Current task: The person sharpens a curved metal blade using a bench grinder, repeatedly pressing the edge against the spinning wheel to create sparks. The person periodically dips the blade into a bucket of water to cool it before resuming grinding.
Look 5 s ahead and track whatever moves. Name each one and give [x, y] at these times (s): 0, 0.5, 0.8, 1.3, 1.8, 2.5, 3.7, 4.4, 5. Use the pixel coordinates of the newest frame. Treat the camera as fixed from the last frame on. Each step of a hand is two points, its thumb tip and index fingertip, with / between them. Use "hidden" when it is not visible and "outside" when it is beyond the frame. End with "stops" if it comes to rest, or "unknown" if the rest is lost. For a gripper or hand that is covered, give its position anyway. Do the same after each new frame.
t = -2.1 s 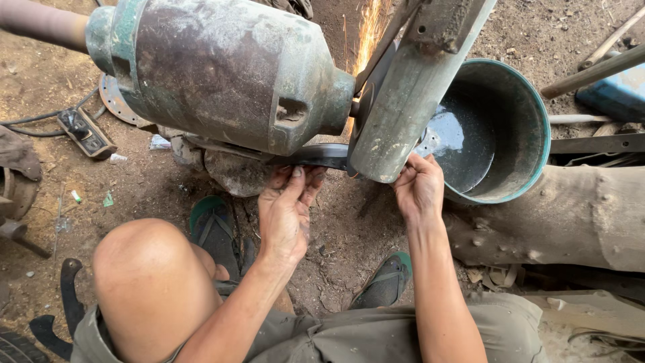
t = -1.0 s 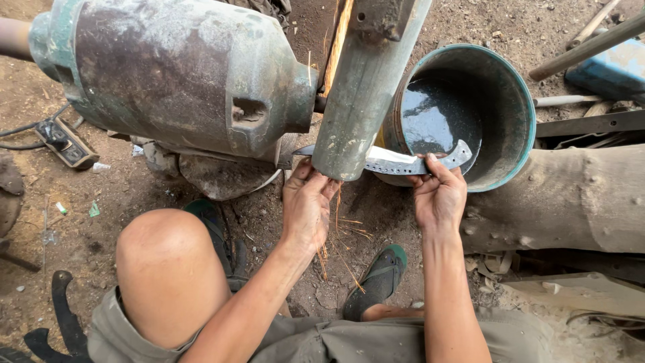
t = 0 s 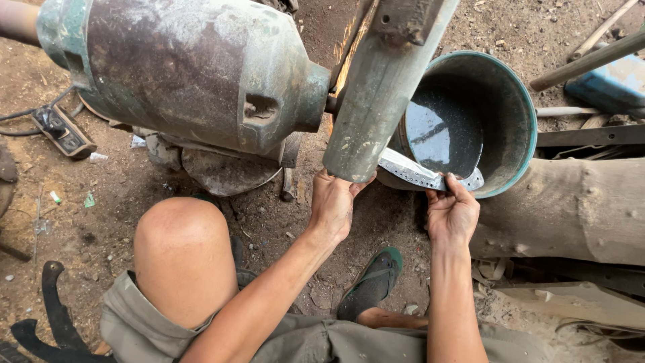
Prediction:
curved metal knife blade: [399, 167] [384, 166] [324, 152] [315, 153] [299, 154] [318, 149] [401, 169] [388, 167] [319, 154]
left hand: [360, 168]/[366, 165] [319, 167]/[322, 167] [291, 169]/[295, 165] [256, 173]/[258, 164] [236, 174]/[235, 171] [284, 166]/[287, 162] [354, 168]/[360, 162] [326, 167]/[330, 163] [269, 171]/[275, 165]
right hand: [454, 178]/[455, 175] [425, 160]/[428, 157] [405, 147]/[405, 143] [380, 146]/[380, 128] [368, 138]/[364, 122] [403, 144]/[405, 141] [456, 175]/[461, 171] [434, 165]/[438, 161] [389, 148]/[391, 129]

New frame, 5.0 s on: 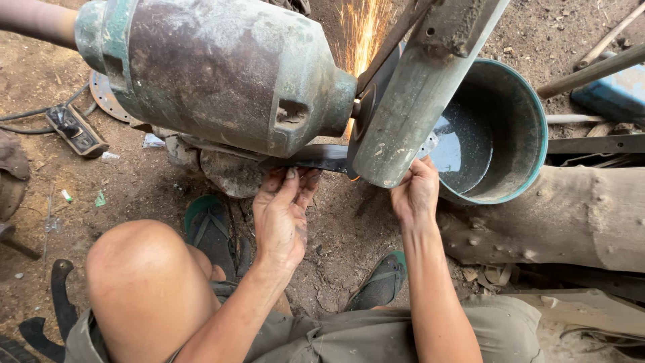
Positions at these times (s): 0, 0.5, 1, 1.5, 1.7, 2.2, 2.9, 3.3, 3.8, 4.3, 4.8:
curved metal knife blade: [340, 158] [335, 156] [400, 168] [527, 160] [540, 141] [489, 150] [447, 209] [447, 215] [420, 191] [422, 179] [421, 177]
left hand: [293, 174]/[299, 169] [283, 175]/[285, 166] [330, 171]/[334, 166] [376, 202]/[380, 196] [371, 205]/[377, 202] [364, 207]/[371, 206] [377, 218]/[388, 215] [387, 238]/[398, 225] [367, 185]/[373, 181] [371, 172]/[376, 167] [372, 172]/[377, 170]
right hand: [407, 154]/[408, 136] [401, 150]/[399, 132] [441, 162]/[444, 158] [564, 164]/[574, 167] [561, 135]/[572, 137] [518, 134]/[513, 140] [530, 203]/[513, 201] [521, 206]/[509, 202] [470, 197]/[471, 194] [469, 189]/[472, 180] [471, 182]/[471, 178]

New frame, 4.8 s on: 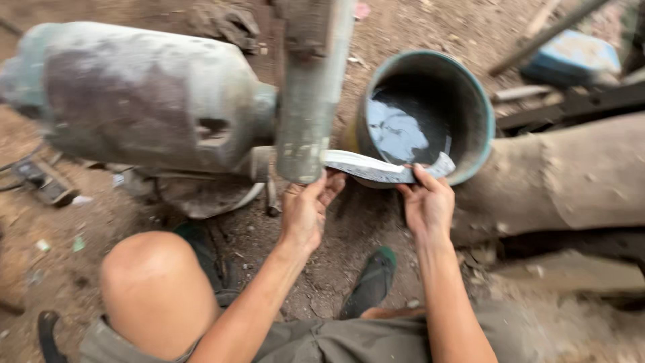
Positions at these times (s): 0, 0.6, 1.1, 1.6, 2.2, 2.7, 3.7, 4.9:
curved metal knife blade: [371, 169] [375, 169] [349, 169] [296, 167] [373, 167] [378, 168] [369, 170] [291, 168]
left hand: [322, 173]/[326, 170] [330, 175]/[337, 168] [291, 183]/[293, 180] [273, 184]/[278, 179] [324, 176]/[326, 174] [333, 173]/[341, 166] [322, 180]/[323, 173] [258, 188]/[264, 182]
right hand: [420, 165]/[420, 162] [428, 168]/[430, 164] [394, 156]/[396, 155] [379, 153]/[380, 151] [423, 163]/[425, 160] [430, 170]/[433, 165] [418, 165]/[420, 162] [365, 152]/[365, 145]

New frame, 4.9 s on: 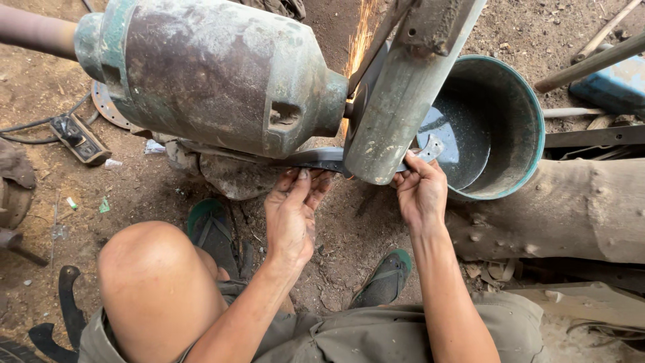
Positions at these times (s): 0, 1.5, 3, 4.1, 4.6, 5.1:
curved metal knife blade: [338, 159] [421, 175] [337, 163] [423, 178] [466, 205] [523, 162]
left hand: [305, 175]/[311, 170] [380, 175]/[388, 168] [287, 180]/[291, 172] [376, 179]/[385, 174] [396, 203]/[410, 193] [389, 210]/[395, 206]
right hand: [413, 154]/[413, 147] [474, 181]/[478, 179] [399, 150]/[398, 134] [479, 183]/[485, 177] [514, 214]/[520, 210] [557, 174]/[566, 175]

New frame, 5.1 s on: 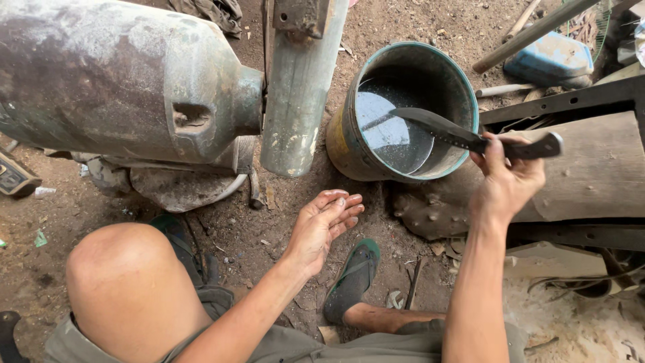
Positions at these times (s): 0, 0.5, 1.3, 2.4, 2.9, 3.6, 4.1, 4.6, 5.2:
curved metal knife blade: [462, 136] [427, 129] [364, 176] [281, 156] [282, 154] [364, 156] [371, 158] [286, 155] [278, 157]
left hand: [341, 200]/[347, 195] [326, 200]/[332, 196] [304, 186]/[306, 184] [252, 175]/[256, 169] [239, 175]/[244, 170] [310, 164]/[310, 161] [322, 165]/[327, 156] [262, 173]/[264, 168] [223, 182]/[229, 176]
right hand: [493, 143]/[500, 143] [452, 111]/[446, 114] [413, 168]/[414, 164] [366, 138]/[363, 136] [354, 134]/[356, 125] [414, 150]/[416, 147] [422, 157]/[424, 154] [374, 140]/[373, 136] [341, 137]/[340, 122]

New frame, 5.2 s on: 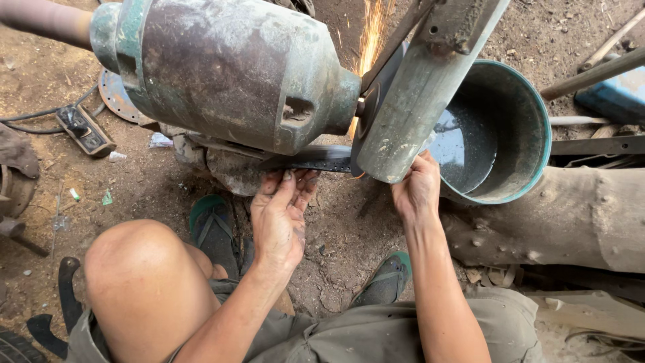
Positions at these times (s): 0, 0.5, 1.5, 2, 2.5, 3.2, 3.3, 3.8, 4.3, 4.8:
curved metal knife blade: [341, 158] [401, 164] [396, 162] [329, 158] [316, 157] [324, 158] [321, 156] [330, 155] [387, 186] [410, 199]
left hand: [289, 175]/[296, 170] [336, 168]/[338, 164] [325, 171]/[329, 166] [275, 175]/[274, 178] [259, 175]/[261, 165] [267, 175]/[266, 173] [267, 174]/[265, 169] [276, 175]/[277, 165] [317, 191]/[323, 186] [322, 200]/[331, 192]
right hand: [403, 146]/[404, 131] [446, 156]/[447, 150] [435, 152]/[434, 149] [394, 143]/[391, 130] [386, 143]/[376, 134] [387, 144]/[382, 131] [386, 145]/[383, 132] [395, 146]/[394, 134] [431, 178]/[437, 175] [453, 207]/[458, 198]

